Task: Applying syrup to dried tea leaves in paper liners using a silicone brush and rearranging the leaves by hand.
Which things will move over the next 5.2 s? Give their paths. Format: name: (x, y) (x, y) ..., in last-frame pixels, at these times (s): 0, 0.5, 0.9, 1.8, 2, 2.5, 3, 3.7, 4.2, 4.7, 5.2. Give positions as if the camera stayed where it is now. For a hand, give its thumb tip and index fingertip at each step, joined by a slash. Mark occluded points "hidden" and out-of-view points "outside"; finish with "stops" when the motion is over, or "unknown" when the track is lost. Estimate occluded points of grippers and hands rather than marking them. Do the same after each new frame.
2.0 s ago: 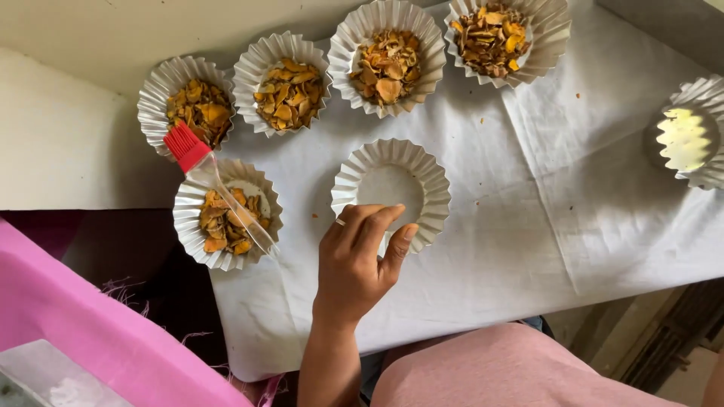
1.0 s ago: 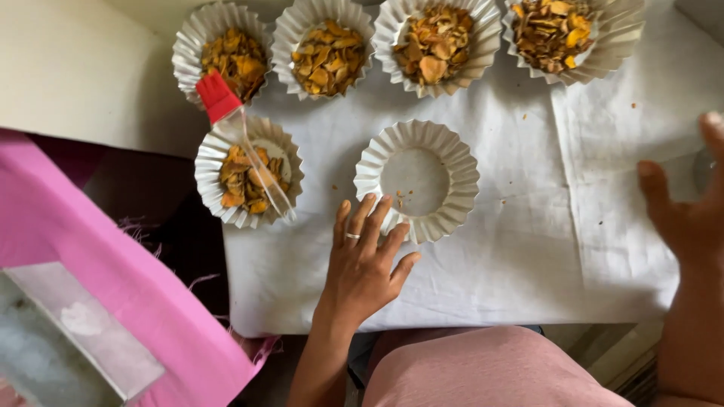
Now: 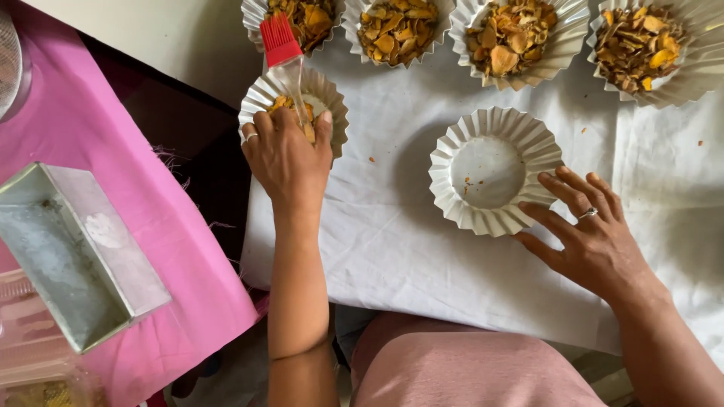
red silicone brush with clear handle: (294, 93) (219, 94) (228, 103) (366, 122) (366, 122) (368, 146) (346, 130) (332, 139) (314, 150) (351, 198) (334, 185)
fluted metal tin: (294, 113) (294, 113) (291, 124) (411, 141) stops
fluted metal tin: (496, 171) (501, 172) (514, 164) (543, 155) (541, 152) stops
round tan dried slice: hidden (415, 151) (415, 151) (415, 151) (415, 151) (415, 151) (415, 151) hidden hidden (454, 135) (473, 119)
left hand: (323, 113)/(292, 121) (252, 135)/(254, 135) (253, 141)/(238, 137) (362, 156)/(347, 133) (359, 160)/(342, 132) (349, 181)/(375, 163) (362, 134)/(372, 121) (374, 125)/(380, 108) (352, 125)/(359, 108) (373, 182)/(377, 156) (366, 164)/(370, 144)
right hand: (520, 231)/(523, 206) (529, 225)/(529, 206) (545, 217)/(544, 201) (573, 207)/(574, 187) (574, 211)/(576, 184) (566, 211)/(573, 184) (461, 171)/(460, 152) (417, 170)/(414, 145) (445, 170)/(425, 137) (465, 131)/(440, 116) (491, 135)/(474, 113)

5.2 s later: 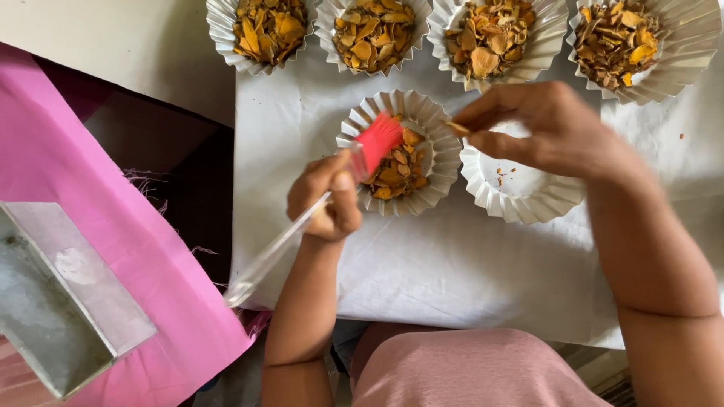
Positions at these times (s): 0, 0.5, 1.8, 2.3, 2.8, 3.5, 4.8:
red silicone brush with clear handle: (319, 203) (304, 201) (306, 196) (301, 199) (322, 200) (288, 199) (318, 201)
round tan dried slice: (457, 129) hidden (512, 179) stops
small brown dried slice: hidden hidden hidden hidden (434, 134) hidden (498, 160)
orange dried slice: hidden hidden hidden hidden hidden (368, 154) (501, 136)
left hand: (351, 181)/(354, 160) (327, 169)/(328, 147) (334, 163)/(333, 144) (325, 160)/(328, 143) (351, 172)/(358, 152) (309, 167)/(311, 149) (343, 165)/(338, 146)
right hand: (476, 144)/(457, 122) (423, 145)/(412, 130) (492, 156)/(481, 135) (391, 152)/(406, 148) (457, 142)/(458, 142) (370, 157)/(377, 144) (516, 151)/(512, 137)

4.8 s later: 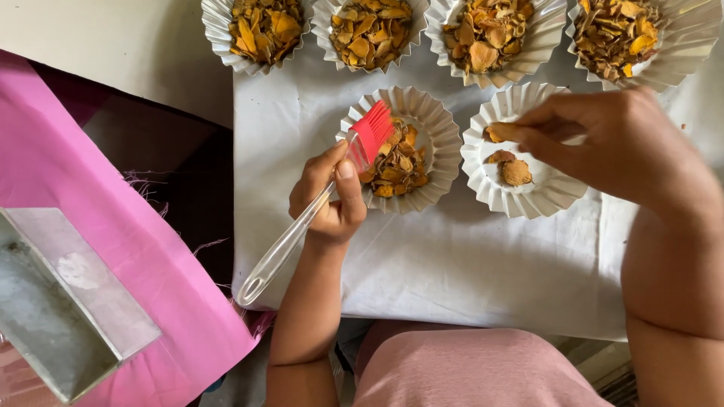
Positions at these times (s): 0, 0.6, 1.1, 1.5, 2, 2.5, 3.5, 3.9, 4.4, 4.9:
red silicone brush with clear handle: (319, 201) (302, 203) (302, 207) (328, 208) (307, 196) (308, 207) (305, 212) (306, 217) (333, 218) (310, 209)
orange dried slice: (501, 132) hidden hidden hidden hidden hidden hidden hidden (509, 187) (509, 187)
orange dried slice: hidden hidden hidden hidden hidden (421, 175) (536, 170) stops
left hand: (343, 166)/(338, 146) (321, 165)/(318, 145) (327, 174)/(326, 154) (360, 178)/(365, 163) (332, 160)/(330, 141) (336, 170)/(336, 154) (324, 179)/(322, 161) (333, 183)/(333, 166) (367, 195)/(367, 172) (335, 176)/(331, 158)
right hand: (516, 147)/(512, 134) (403, 154)/(403, 145) (398, 173)/(397, 155) (440, 174)/(433, 144) (441, 166)/(440, 143) (421, 173)/(432, 166) (417, 166)/(418, 149) (413, 163)/(418, 158) (438, 156)/(416, 159) (515, 160)/(511, 147)

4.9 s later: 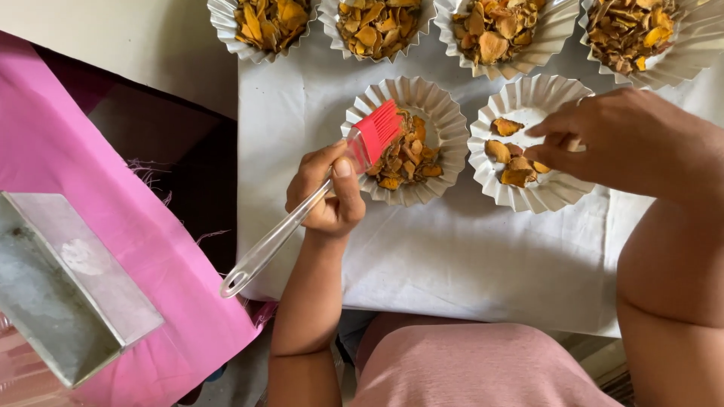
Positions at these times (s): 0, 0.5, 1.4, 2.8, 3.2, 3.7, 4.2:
red silicone brush with clear handle: (315, 198) (315, 198) (319, 208) (315, 207) (329, 210) (321, 196) (325, 198)
orange dried slice: hidden hidden hidden (433, 142) (448, 132) hidden hidden
left hand: (340, 165)/(336, 147) (341, 160)/(345, 145) (356, 174)/(357, 156) (349, 178)/(350, 160) (358, 177)/(351, 159) (348, 164)/(341, 145) (354, 162)/(353, 146)
right hand: (522, 152)/(517, 139) (409, 157)/(418, 142) (436, 134)/(427, 130) (446, 141)/(442, 144) (472, 136)/(450, 127) (430, 159)/(438, 136) (420, 152)/(439, 147)

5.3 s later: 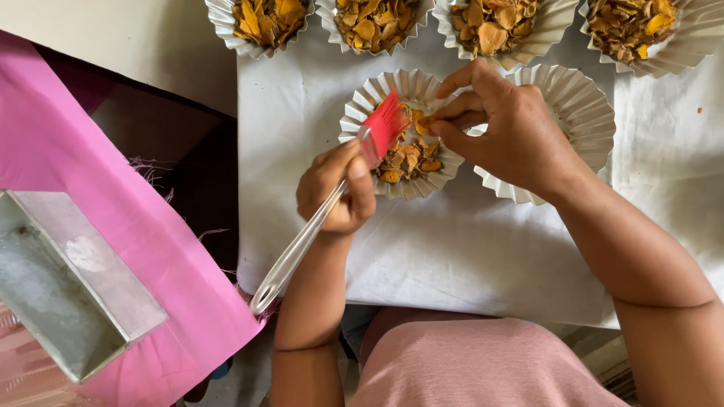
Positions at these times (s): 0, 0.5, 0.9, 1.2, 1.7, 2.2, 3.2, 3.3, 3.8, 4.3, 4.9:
red silicone brush with clear handle: (328, 203) (347, 211) (348, 219) (340, 218) (324, 191) (318, 191) (352, 223) (360, 216) (325, 196) (318, 195) (334, 236)
orange dried slice: hidden hidden hidden hidden hidden hidden (433, 112) (430, 112) (491, 120) (552, 129) hidden
left hand: (364, 165)/(360, 148) (369, 172)/(365, 151) (374, 185)/(379, 167) (374, 180)/(379, 166) (358, 154)/(359, 143) (345, 149)/(351, 138) (373, 193)/(372, 174) (383, 190)/(380, 170) (357, 158)/(357, 147) (346, 154)/(350, 141) (349, 221)/(348, 188)
right hand: (433, 132)/(440, 102) (446, 125)/(447, 90) (441, 133)/(436, 101) (440, 130)/(437, 93) (518, 134)/(511, 109) (412, 163)/(420, 148) (441, 122)/(435, 125) (439, 124)/(432, 126) (524, 147)/(554, 156) (401, 167)/(420, 151) (459, 122)/(442, 127)

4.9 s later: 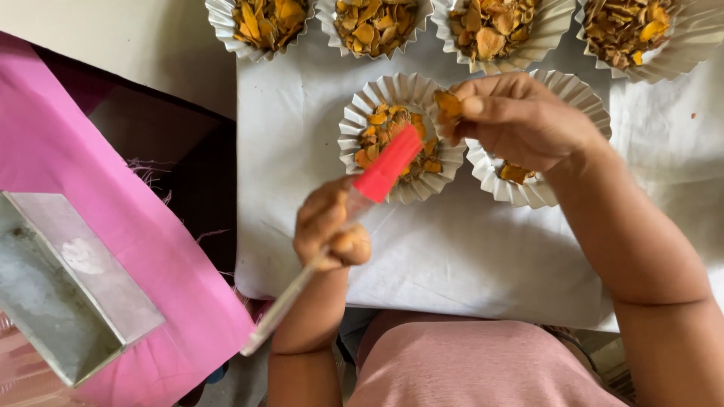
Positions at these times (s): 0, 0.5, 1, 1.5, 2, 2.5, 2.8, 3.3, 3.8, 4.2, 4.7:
red silicone brush with clear handle: (334, 237) (344, 228) (319, 211) (308, 207) (310, 213) (335, 209) (340, 212) (308, 221) (305, 205) (296, 191) (272, 195)
orange-brown dried slice: (448, 107) (434, 129) (520, 149) hidden hidden hidden hidden hidden hidden hidden hidden
tan dried slice: hidden hidden hidden hidden hidden (426, 128) (424, 123) (418, 128) (411, 138) (486, 112) hidden
left hand: (349, 222)/(348, 189) (367, 206)/(367, 178) (345, 176)/(344, 159) (329, 171)/(326, 152) (339, 179)/(340, 158) (367, 176)/(371, 156) (373, 177)/(378, 156) (345, 191)/(348, 166) (343, 167)/(348, 152) (332, 154)/(333, 138) (289, 157)/(296, 141)
right hand: (459, 124)/(442, 128) (447, 133)/(436, 133) (516, 157)/(522, 141) (425, 135)/(427, 114) (414, 141)/(425, 133) (433, 134)/(432, 130) (429, 141)/(419, 111) (429, 133)/(422, 112) (426, 140)/(411, 111) (479, 129)/(473, 110) (383, 161)/(381, 142)

